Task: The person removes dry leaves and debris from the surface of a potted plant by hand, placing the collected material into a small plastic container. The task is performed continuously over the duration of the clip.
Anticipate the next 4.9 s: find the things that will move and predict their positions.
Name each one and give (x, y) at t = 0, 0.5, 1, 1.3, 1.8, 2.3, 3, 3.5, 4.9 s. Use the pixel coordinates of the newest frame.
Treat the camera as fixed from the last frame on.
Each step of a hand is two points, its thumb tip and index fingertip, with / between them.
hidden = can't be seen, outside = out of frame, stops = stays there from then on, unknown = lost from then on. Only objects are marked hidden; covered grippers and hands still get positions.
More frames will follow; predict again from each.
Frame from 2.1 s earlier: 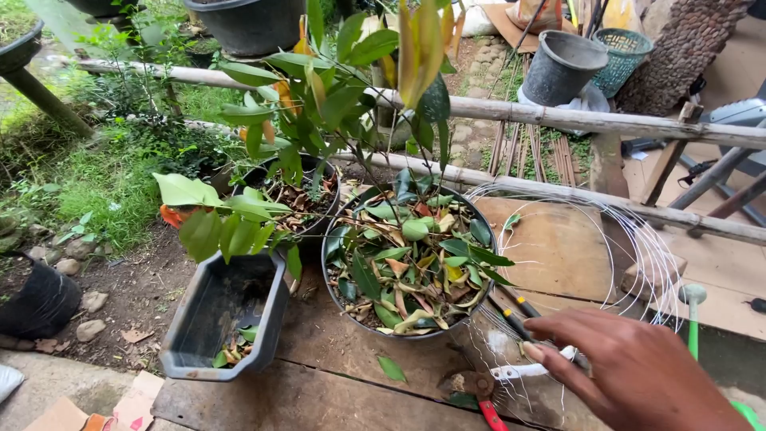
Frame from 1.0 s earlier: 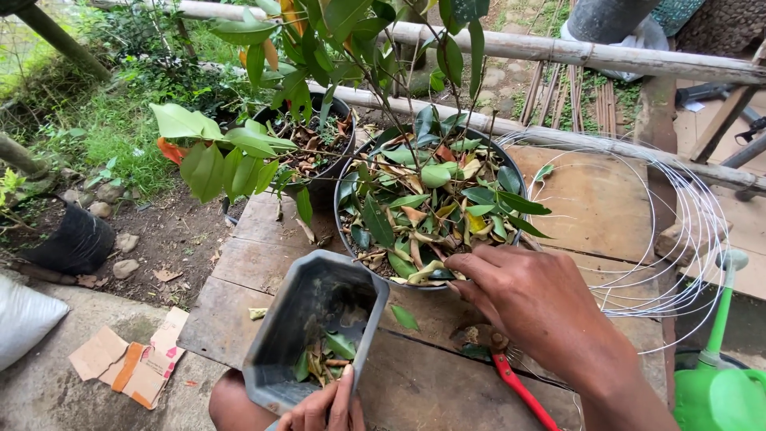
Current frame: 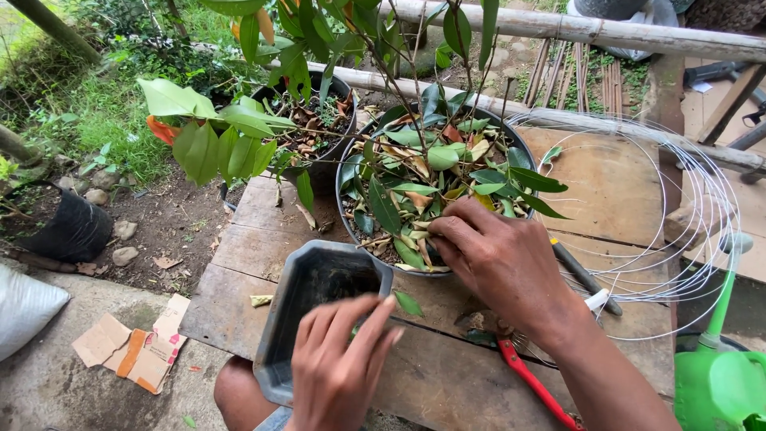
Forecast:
long pale curled dry leaf: (436, 270) (439, 276) (431, 260) (363, 302) hidden hidden hidden hidden hidden
small yellowish rolled leaf: hidden (422, 224) (429, 222) (424, 226) (389, 277) hidden hidden hidden hidden
left hand: (399, 326)/(392, 301) (424, 277)/(421, 265) (420, 270)/(417, 260) (349, 313)/(346, 304) (347, 243)/(343, 218) (366, 228)/(357, 201) (374, 228)/(372, 213) (375, 219)/(386, 174) (392, 198)/(404, 196)
right hand: (432, 234)/(436, 227) (436, 226)/(433, 214) (444, 226)/(439, 211) (442, 228)/(434, 216) (405, 285)/(406, 269) (365, 308)/(363, 303) (420, 220)/(435, 218) (436, 205)/(436, 186) (433, 208)/(425, 184)

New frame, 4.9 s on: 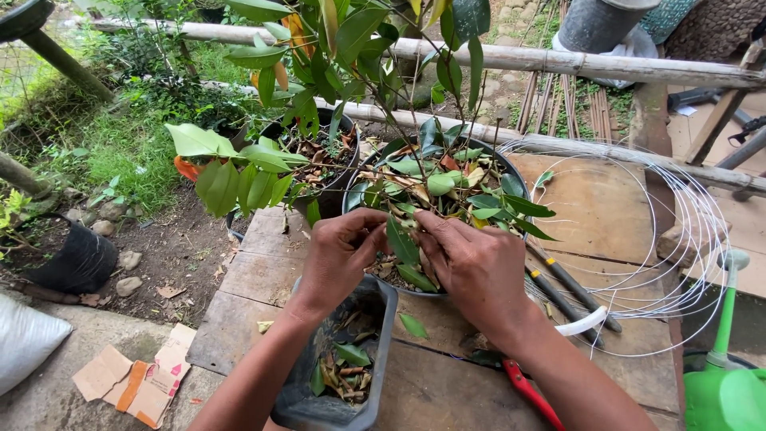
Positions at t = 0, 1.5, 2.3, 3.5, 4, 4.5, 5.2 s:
tan rolled dry leaf: hidden (423, 270) (413, 313) hidden hidden hidden hidden
pale dry leaf scrap: hidden hidden hidden (373, 314) (341, 351) hidden hidden
brown rolled dry leaf: hidden hidden hidden (460, 273) (460, 273) (460, 267) (428, 262)
left hand: (385, 223)/(395, 221) (388, 311)/(387, 296) (401, 308)/(404, 296) (357, 353)/(351, 319) (333, 355)/(339, 346) (335, 348)/(316, 318) (407, 313)/(400, 279)
right hand: (422, 231)/(414, 210) (421, 291)/(444, 282) (422, 315)/(428, 311) (400, 319)/(382, 304) (352, 360)/(345, 348) (468, 284)/(486, 264) (455, 277)/(460, 268)

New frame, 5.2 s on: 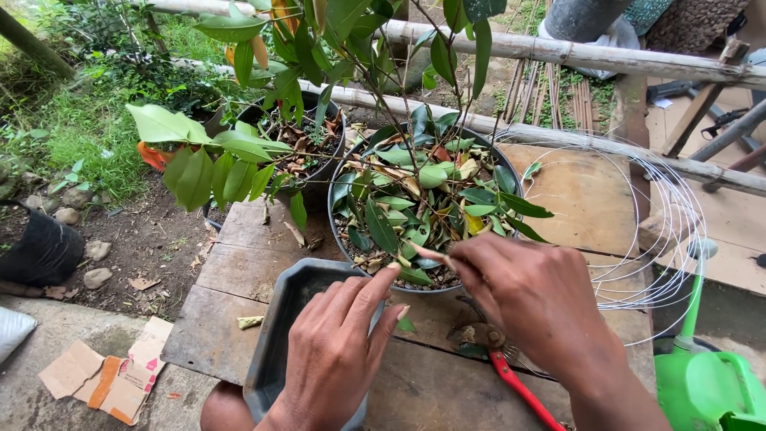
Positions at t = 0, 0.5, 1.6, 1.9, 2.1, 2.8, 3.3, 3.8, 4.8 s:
brown rolled dry leaf: (429, 253) (359, 313) hidden hidden hidden hidden hidden hidden hidden
thin yellow-green rolled leaf: hidden hidden (403, 245) (398, 273) (365, 285) hidden hidden hidden hidden
left hand: (404, 304)/(396, 270) (348, 320)/(340, 311) (377, 279)/(373, 256) (386, 284)/(387, 257) (358, 294)/(353, 280) (362, 277)/(350, 238) (373, 283)/(378, 253) (341, 225)/(330, 179) (345, 212)/(343, 187)
right hand: (450, 267)/(456, 258) (386, 313)/(390, 305) (415, 256)/(417, 245) (407, 280)/(403, 264) (412, 276)/(411, 250) (407, 276)/(416, 255) (409, 266)/(416, 259) (410, 271)/(404, 242) (428, 242)/(422, 221)

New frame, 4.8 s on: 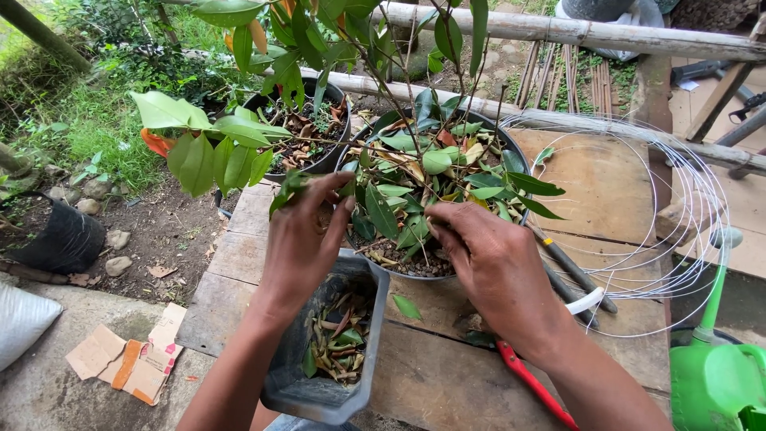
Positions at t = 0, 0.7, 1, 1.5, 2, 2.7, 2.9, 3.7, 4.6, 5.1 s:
small green leaf: hidden hidden hidden hidden hidden hidden hidden hidden (457, 231) (446, 332)
left hand: (349, 203)/(348, 177) (349, 292)/(346, 275) (400, 288)/(398, 275) (411, 272)/(412, 258) (412, 274)/(414, 259) (409, 280)/(406, 272) (390, 292)/(389, 284) (351, 296)/(347, 280) (413, 251)/(404, 247) (391, 261)/(405, 265)
right hand: (433, 233)/(428, 212) (434, 263)/(419, 241) (422, 270)/(449, 264) (427, 262)/(439, 256) (442, 242)/(448, 244) (428, 280)/(412, 263) (409, 284)/(403, 264) (463, 239)/(441, 217) (485, 251)/(481, 235) (479, 336)/(484, 336)

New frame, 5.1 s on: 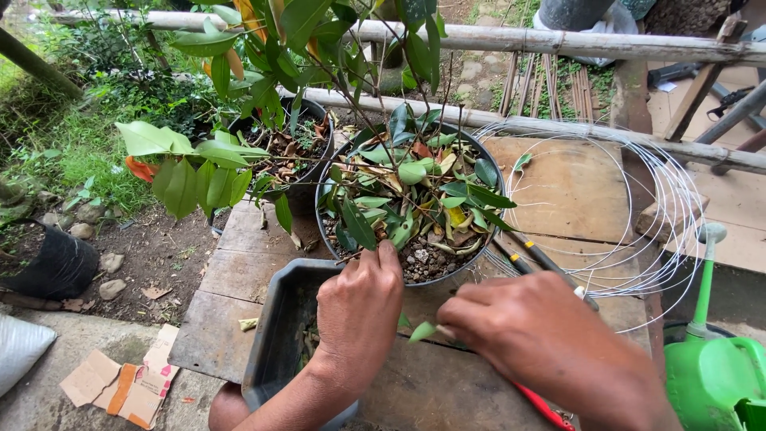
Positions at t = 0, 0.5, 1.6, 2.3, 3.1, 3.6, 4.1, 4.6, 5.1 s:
oval green leaf: (402, 232) (303, 323) hidden hidden hidden hidden hidden hidden hidden
thin brown twig: hidden hidden hidden hidden hidden (314, 303) (371, 260) hidden hidden
left hand: (371, 267)/(384, 271) (279, 345)/(281, 338) (303, 268)/(298, 255) (317, 170)/(319, 169) (158, 246)/(154, 243) (270, 345)/(257, 342) (334, 297)/(334, 292) (285, 346)/(282, 338) (295, 340)/(282, 313)
right hand: (454, 334)/(459, 334) (359, 342)/(354, 348) (428, 233)/(423, 213) (423, 218)/(434, 215) (412, 227)/(416, 225) (360, 284)/(353, 257) (417, 257)/(418, 242) (429, 257)/(422, 241) (440, 256)/(445, 242)

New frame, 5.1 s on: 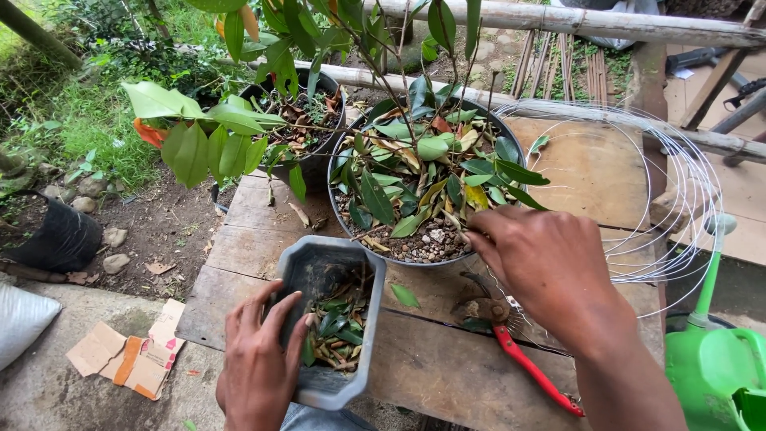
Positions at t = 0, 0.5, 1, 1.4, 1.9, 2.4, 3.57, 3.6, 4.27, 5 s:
yellow-green wilted leaf: (409, 224) (409, 224) (409, 224) (409, 224) (409, 224) (407, 229) (369, 291) (365, 292) hidden hidden
left hand: (311, 321)/(297, 294) (309, 319)/(303, 295) (333, 325)/(334, 313) (346, 323)/(347, 312) (358, 322)/(361, 311) (365, 321)/(368, 309) (310, 313)/(301, 310) (310, 319)/(297, 315) (353, 276)/(369, 239) (356, 282)/(385, 236)
right hand: (466, 240)/(471, 226) (377, 304)/(371, 279) (437, 242)/(451, 192) (441, 247)/(443, 209) (429, 260)/(437, 223) (440, 225)/(427, 207) (388, 282)/(374, 269) (381, 286)/(365, 273) (471, 251)/(429, 229) (442, 296)/(414, 289)

